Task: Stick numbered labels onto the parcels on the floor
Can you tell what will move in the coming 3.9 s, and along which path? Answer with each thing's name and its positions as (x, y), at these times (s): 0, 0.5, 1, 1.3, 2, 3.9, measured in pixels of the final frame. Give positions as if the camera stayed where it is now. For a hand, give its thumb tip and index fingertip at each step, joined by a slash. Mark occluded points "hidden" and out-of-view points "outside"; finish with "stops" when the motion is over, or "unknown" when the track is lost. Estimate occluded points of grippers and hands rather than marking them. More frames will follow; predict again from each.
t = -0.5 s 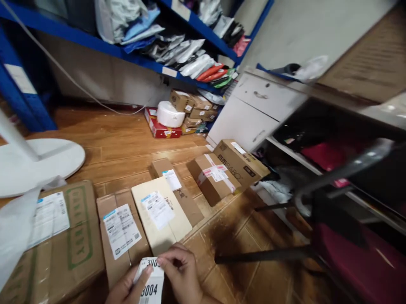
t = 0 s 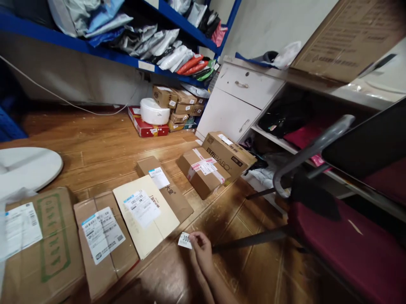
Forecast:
long strip of numbered labels: (144, 280) (156, 278) (149, 274) (157, 279) (157, 297) outside
white number label 3003: (185, 241) (190, 215) hidden hidden hidden hidden
white number label 3004: hidden (159, 270) (152, 264) (159, 268) (161, 274) (153, 257)
white number label 3005: hidden hidden hidden (159, 289) (159, 301) outside
right hand: (187, 236)/(185, 240) (187, 215)/(190, 209) (195, 207)/(189, 198) (172, 256)/(167, 252) (161, 276)/(171, 272) (151, 257)/(155, 258)

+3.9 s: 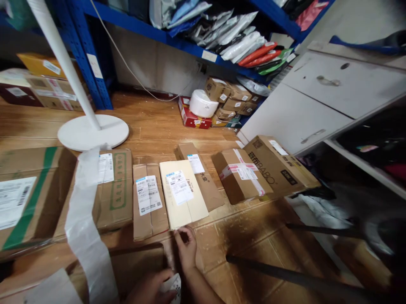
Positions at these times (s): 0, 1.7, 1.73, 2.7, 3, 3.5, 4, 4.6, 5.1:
long strip of numbered labels: (170, 289) (21, 295) (16, 299) outside outside outside outside outside outside
white number label 3005: (173, 285) (153, 242) (153, 243) hidden hidden hidden hidden hidden hidden
white number label 3007: hidden hidden hidden outside outside (9, 286) (13, 293) outside (92, 241)
white number label 3009: hidden (37, 281) (29, 287) outside outside outside outside outside outside
left hand: (177, 285)/(174, 289) (76, 245)/(81, 247) (74, 246)/(79, 248) outside outside (2, 272)/(16, 295) (0, 289)/(20, 299) (12, 303)/outside outside
right hand: (176, 231)/(178, 234) (158, 238)/(160, 239) (158, 238)/(160, 238) outside outside (9, 284)/(30, 278) (10, 296)/(26, 287) (24, 293)/(33, 296) (95, 237)/(109, 236)

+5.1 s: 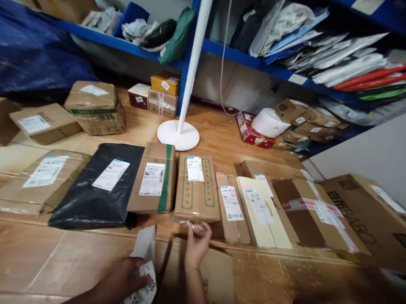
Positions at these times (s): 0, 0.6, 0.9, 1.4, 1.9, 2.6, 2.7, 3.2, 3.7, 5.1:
long strip of numbered labels: (142, 280) (136, 270) (127, 271) (117, 272) (111, 266) (103, 272) (99, 276) (71, 283) (69, 277) (77, 279)
white number label 3008: (148, 280) (149, 243) (140, 241) (144, 230) (160, 215) hidden hidden hidden hidden hidden
white number label 3009: (135, 279) (138, 269) (129, 263) (126, 255) (120, 249) (115, 241) (110, 243) (96, 239) (111, 230) hidden
white number label 3010: hidden hidden (115, 286) (112, 277) (110, 270) (106, 263) (101, 267) (88, 257) hidden (88, 257)
white number label 3001: hidden hidden hidden hidden hidden hidden hidden outside (61, 287) hidden
left hand: (151, 277)/(145, 284) (146, 242)/(147, 257) (139, 233)/(131, 251) (127, 247)/(118, 262) (115, 245)/(120, 258) (111, 240)/(105, 257) (107, 241)/(106, 255) (88, 244)/(82, 261) (78, 249)/(77, 251) (92, 250)/(97, 254)
right hand: (192, 222)/(197, 224) (148, 245)/(149, 241) (144, 242)/(145, 246) (151, 226)/(150, 228) (161, 214)/(165, 218) (118, 239)/(121, 239) (115, 242)/(116, 244) (106, 234)/(106, 236) (112, 225)/(117, 229) unknown

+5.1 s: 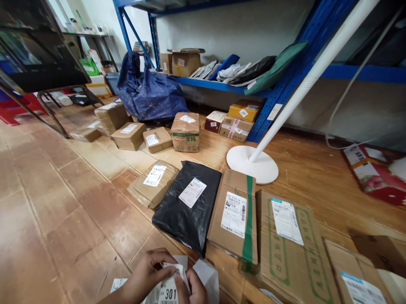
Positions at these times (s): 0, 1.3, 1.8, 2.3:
long strip of numbered labels: (166, 289) hidden hidden (174, 300)
white number label 3010: (174, 270) (139, 208) (136, 207) hidden
left hand: (178, 266)/(179, 270) (144, 206)/(142, 206) (137, 206)/(135, 207) (159, 224)/(158, 220)

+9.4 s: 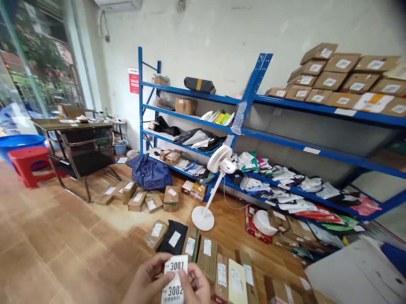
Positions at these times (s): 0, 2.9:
long strip of numbered labels: (174, 283) (156, 202)
white number label 3001: (176, 266) (167, 206)
left hand: (174, 271)/(175, 261) (158, 199)/(157, 202)
right hand: (178, 264)/(173, 270) (167, 204)/(166, 208)

